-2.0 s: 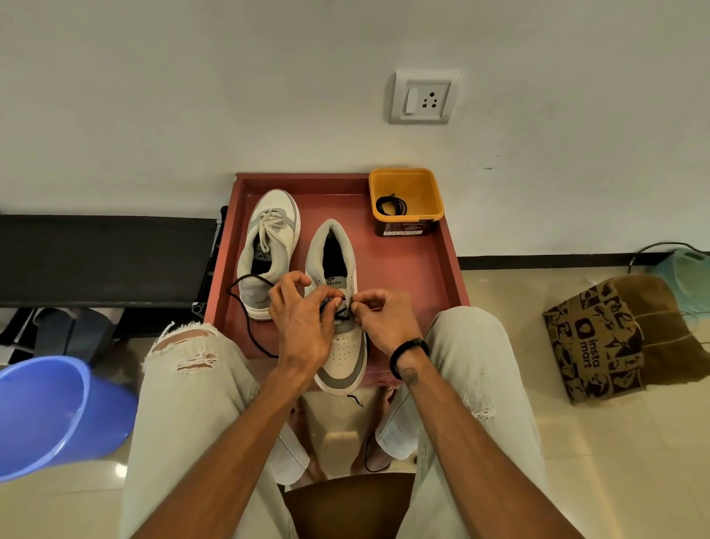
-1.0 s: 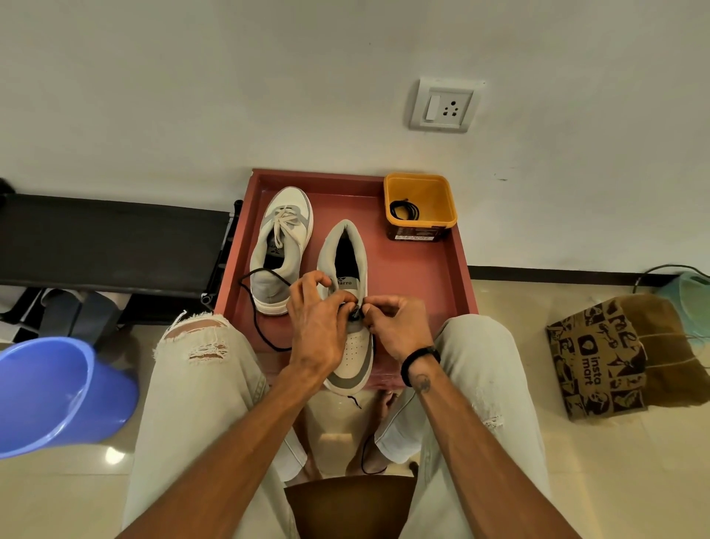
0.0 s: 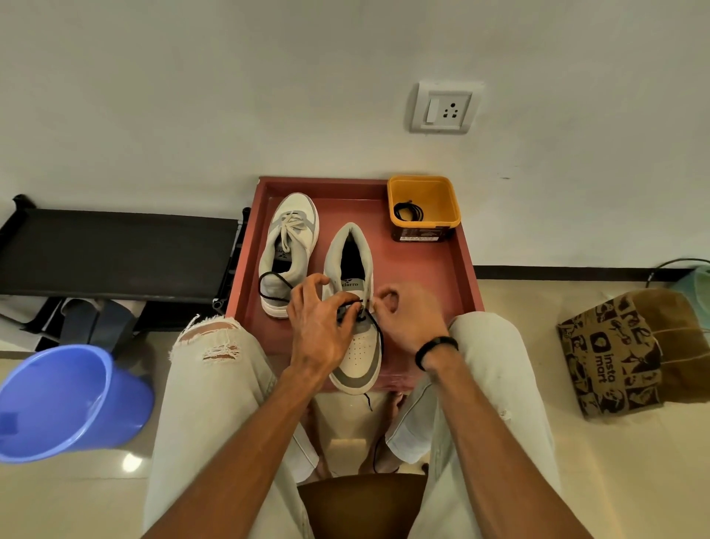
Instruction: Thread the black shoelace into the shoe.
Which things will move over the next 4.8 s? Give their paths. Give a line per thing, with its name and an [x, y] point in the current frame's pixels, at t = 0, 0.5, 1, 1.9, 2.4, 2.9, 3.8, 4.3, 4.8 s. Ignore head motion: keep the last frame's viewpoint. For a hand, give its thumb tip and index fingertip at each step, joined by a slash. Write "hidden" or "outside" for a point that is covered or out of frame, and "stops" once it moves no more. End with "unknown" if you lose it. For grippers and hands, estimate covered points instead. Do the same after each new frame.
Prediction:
left hand: [355, 306]/[351, 300] [354, 308]/[350, 301] [358, 308]/[349, 299] [370, 323]/[351, 296] [378, 340]/[367, 340] [389, 350]/[366, 351] [326, 277]/[328, 302] [315, 276]/[318, 305] [287, 281]/[320, 292]
right hand: [377, 297]/[374, 306] [430, 260]/[425, 262] [413, 275]/[405, 282] [383, 310]/[382, 313] [371, 310]/[381, 305] [371, 317]/[373, 319] [372, 318]/[366, 314] [380, 279]/[370, 275] [345, 347]/[347, 345]

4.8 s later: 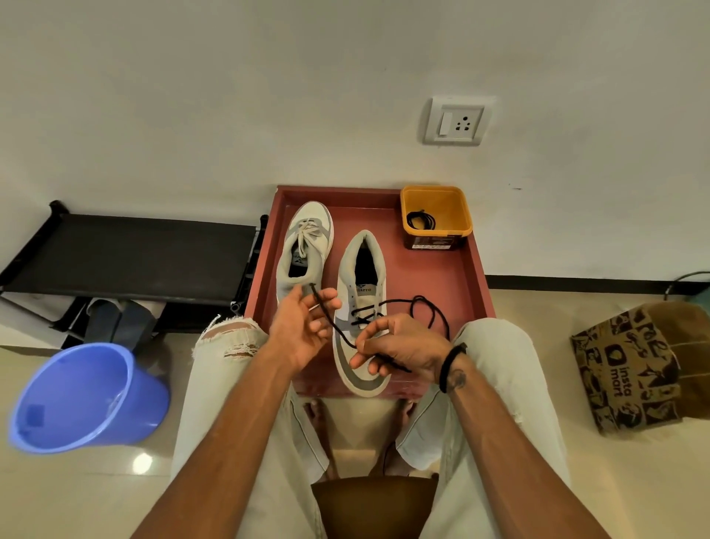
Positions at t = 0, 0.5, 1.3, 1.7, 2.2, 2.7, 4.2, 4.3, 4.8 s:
left hand: [303, 284]/[334, 296] [378, 309]/[381, 336] [345, 310]/[346, 305] [345, 311]/[348, 303] [348, 304]/[348, 303] [348, 307]/[346, 305] [298, 266]/[282, 248] [334, 287]/[331, 272] [293, 269]/[290, 267]
right hand: [358, 350]/[360, 348] [376, 298]/[375, 291] [369, 302]/[363, 297] [367, 309]/[358, 306] [357, 310]/[349, 307] [362, 308]/[351, 304] [363, 347]/[373, 289] [362, 348]/[372, 290] [361, 349]/[371, 297]

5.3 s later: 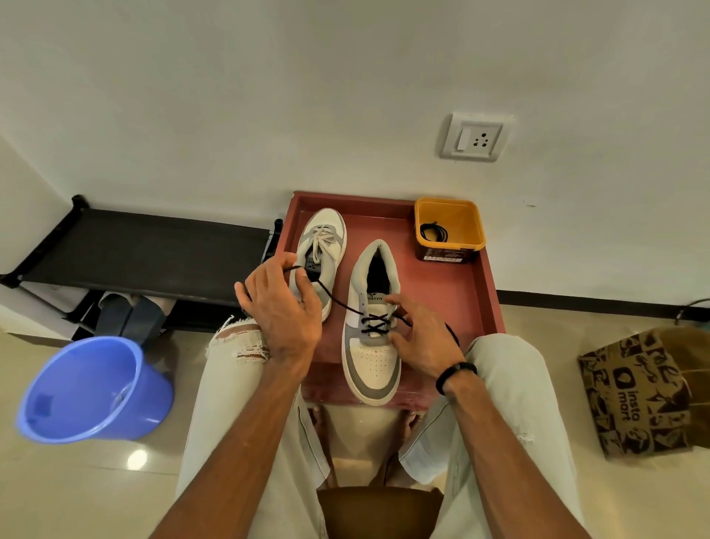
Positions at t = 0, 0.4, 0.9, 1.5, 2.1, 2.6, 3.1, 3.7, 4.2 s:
black shoelace: [373, 321] [375, 322] [380, 319] [367, 308] [376, 328] [375, 325] [371, 333] [368, 326] [366, 327]
left hand: [301, 272]/[294, 261] [356, 314]/[360, 309] [404, 332]/[403, 353] [362, 298]/[366, 289] [380, 349]/[371, 376] [363, 293]/[370, 302] [365, 304]/[377, 308] [356, 308]/[360, 300] [356, 302]/[357, 303]
right hand: [386, 337]/[382, 298] [404, 303]/[401, 298] [411, 292]/[406, 271] [363, 334]/[355, 349] [442, 320]/[446, 305] [390, 306]/[383, 298] [372, 313]/[371, 302] [383, 306]/[379, 307] [367, 305]/[365, 301]

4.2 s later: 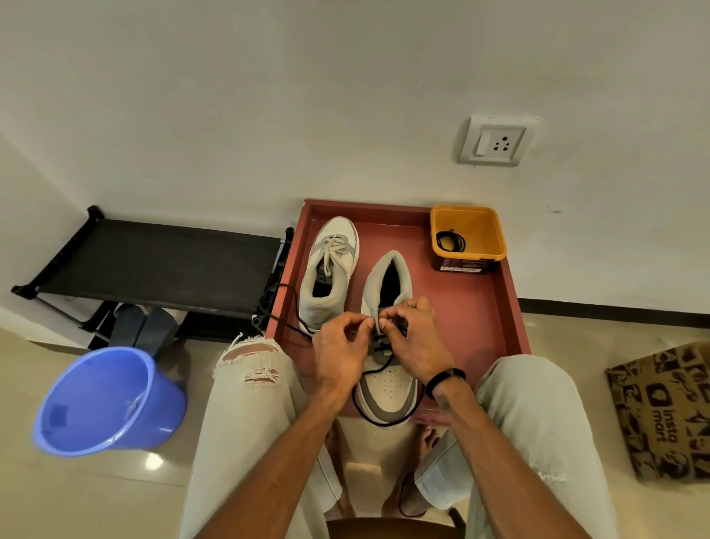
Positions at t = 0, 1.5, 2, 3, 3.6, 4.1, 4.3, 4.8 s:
black shoelace: [380, 346] [388, 343] [383, 336] [385, 337] [388, 337] [385, 338] [390, 335] [394, 337]
left hand: [370, 319]/[371, 320] [369, 329]/[366, 308] [303, 279]/[296, 268] [318, 282]/[308, 278] [377, 329]/[380, 318] [370, 321]/[371, 315] [358, 322]/[358, 322] [383, 322]/[386, 308]
right hand: [382, 322]/[379, 317] [381, 364]/[395, 316] [387, 371]/[396, 317] [393, 364]/[398, 325] [386, 355]/[403, 320] [393, 343]/[403, 333] [450, 310]/[452, 301] [424, 326]/[424, 322]

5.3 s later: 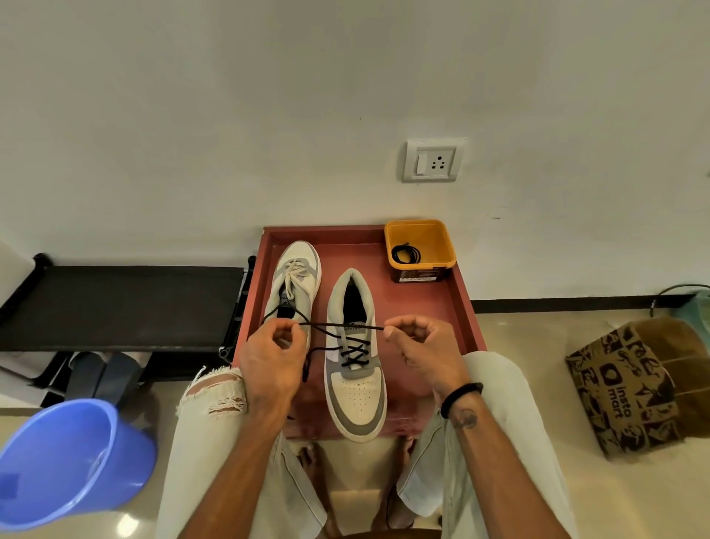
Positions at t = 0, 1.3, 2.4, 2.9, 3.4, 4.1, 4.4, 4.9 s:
left hand: [298, 324]/[296, 321] [345, 339]/[344, 328] [361, 331]/[363, 328] [343, 319]/[349, 328] [312, 332]/[326, 320] [322, 339]/[332, 329] [325, 337]/[332, 329] [317, 335]/[323, 332]
right hand: [387, 331]/[387, 327] [374, 337]/[379, 327] [376, 333]/[370, 333] [403, 315]/[399, 315] [378, 342]/[372, 345] [380, 340]/[382, 352] [401, 316]/[397, 322] [431, 298]/[429, 299]

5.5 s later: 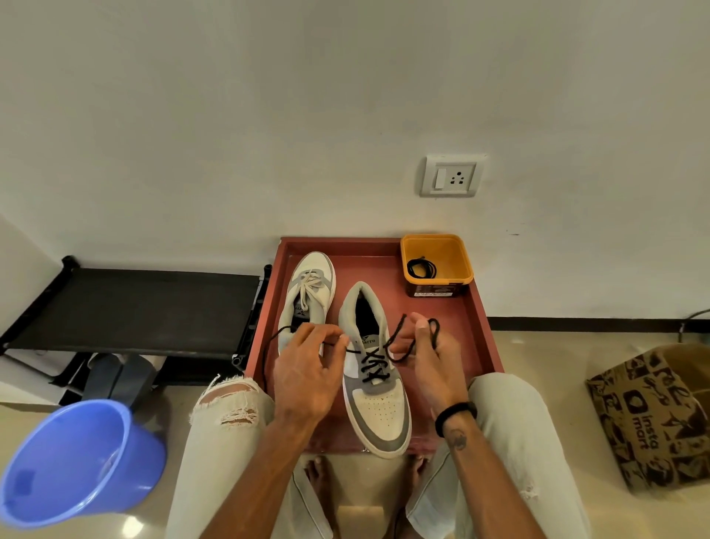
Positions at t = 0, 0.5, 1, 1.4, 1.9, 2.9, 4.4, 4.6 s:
left hand: [348, 338]/[341, 331] [403, 370]/[404, 356] [401, 376]/[401, 352] [410, 387]/[412, 367] [369, 385]/[377, 387] [396, 401]/[342, 355] [367, 357]/[354, 355] [358, 356]/[355, 355]
right hand: [423, 319]/[404, 323] [416, 320]/[387, 322] [417, 321]/[395, 328] [411, 327]/[391, 330] [450, 350]/[436, 335] [403, 369]/[392, 352] [383, 363]/[382, 357] [374, 359]/[369, 347]

